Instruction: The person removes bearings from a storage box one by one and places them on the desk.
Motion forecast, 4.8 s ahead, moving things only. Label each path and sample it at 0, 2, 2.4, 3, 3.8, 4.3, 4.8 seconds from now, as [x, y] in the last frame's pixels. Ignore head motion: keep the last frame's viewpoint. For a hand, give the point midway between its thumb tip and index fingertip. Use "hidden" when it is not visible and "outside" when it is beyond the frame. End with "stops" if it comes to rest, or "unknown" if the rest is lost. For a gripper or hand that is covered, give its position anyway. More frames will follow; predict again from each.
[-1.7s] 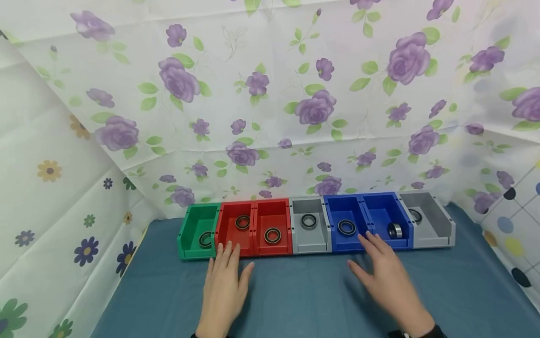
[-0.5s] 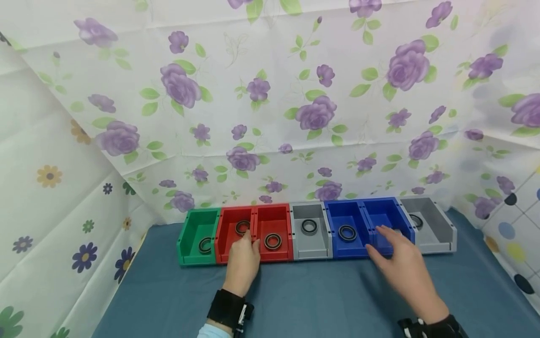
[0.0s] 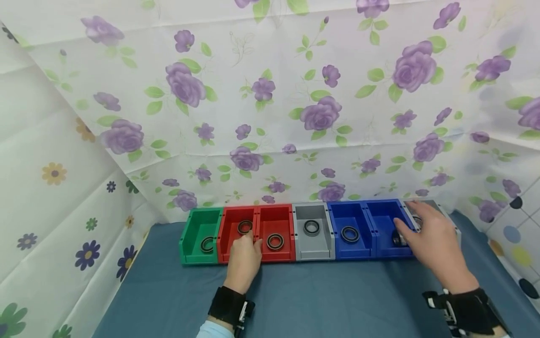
black and silver ball bearing: [417, 223] hidden hidden [429, 223] [426, 233] [409, 265] [401, 275]

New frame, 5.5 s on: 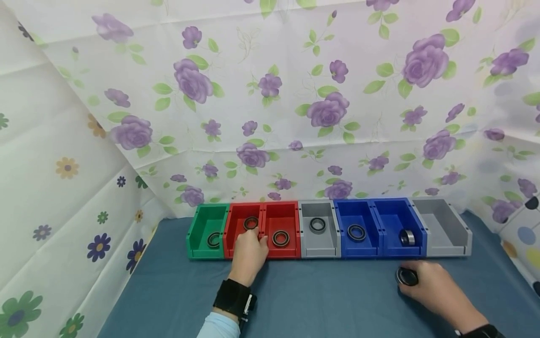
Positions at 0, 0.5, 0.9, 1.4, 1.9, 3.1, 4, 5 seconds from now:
black and silver ball bearing: [407, 238] [407, 238] [407, 238] [402, 237] [398, 236] [398, 231] [405, 226] [393, 255]
right hand: [394, 276] [391, 265] [389, 235] [387, 239] [392, 235] [391, 228] [397, 220] [386, 245]

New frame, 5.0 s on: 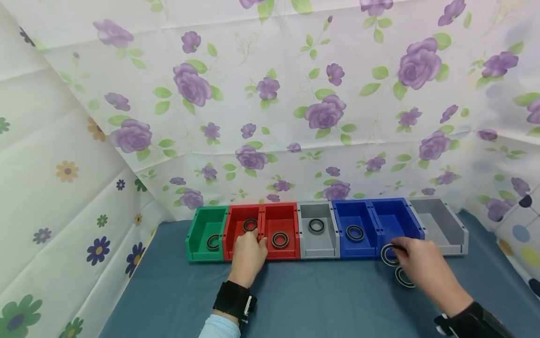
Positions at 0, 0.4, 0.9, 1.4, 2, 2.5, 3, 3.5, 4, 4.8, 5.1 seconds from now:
black and silver ball bearing: [391, 254] [383, 269] [378, 274] stops
right hand: [384, 244] [376, 259] [371, 265] [372, 266] [373, 266] [366, 245] [355, 222] [344, 218] [341, 219] [340, 229] [341, 229]

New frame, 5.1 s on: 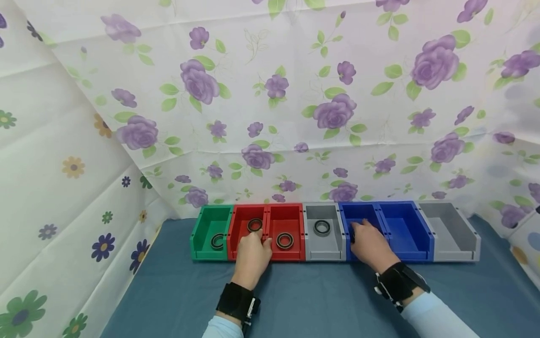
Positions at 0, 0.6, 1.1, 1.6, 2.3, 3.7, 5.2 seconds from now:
black and silver ball bearing: [354, 235] [355, 235] [355, 235] [354, 236] [355, 229] [363, 225] [358, 278]
right hand: [347, 231] [347, 236] [347, 239] [348, 240] [348, 224] [349, 225] [347, 276]

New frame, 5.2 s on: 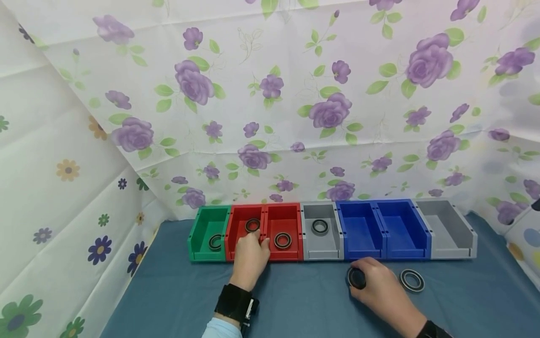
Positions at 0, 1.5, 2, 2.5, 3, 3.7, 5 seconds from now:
right hand: [345, 275] [345, 274] [341, 266] [319, 238] [308, 223] [303, 225] [305, 229]

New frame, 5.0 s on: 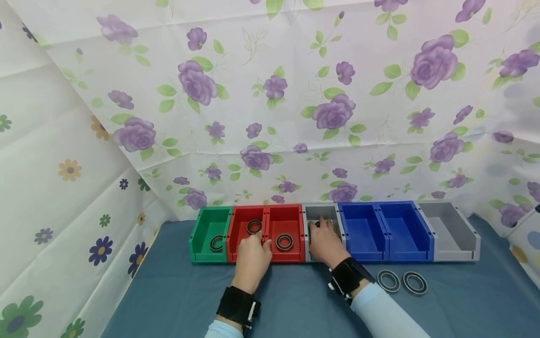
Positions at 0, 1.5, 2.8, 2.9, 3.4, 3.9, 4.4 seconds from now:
black and silver ball bearing: [317, 225] [315, 238] [327, 224] [329, 226] [337, 241] [333, 269] [332, 276]
right hand: [307, 230] [308, 238] [317, 221] [319, 223] [326, 240] [323, 266] [323, 275]

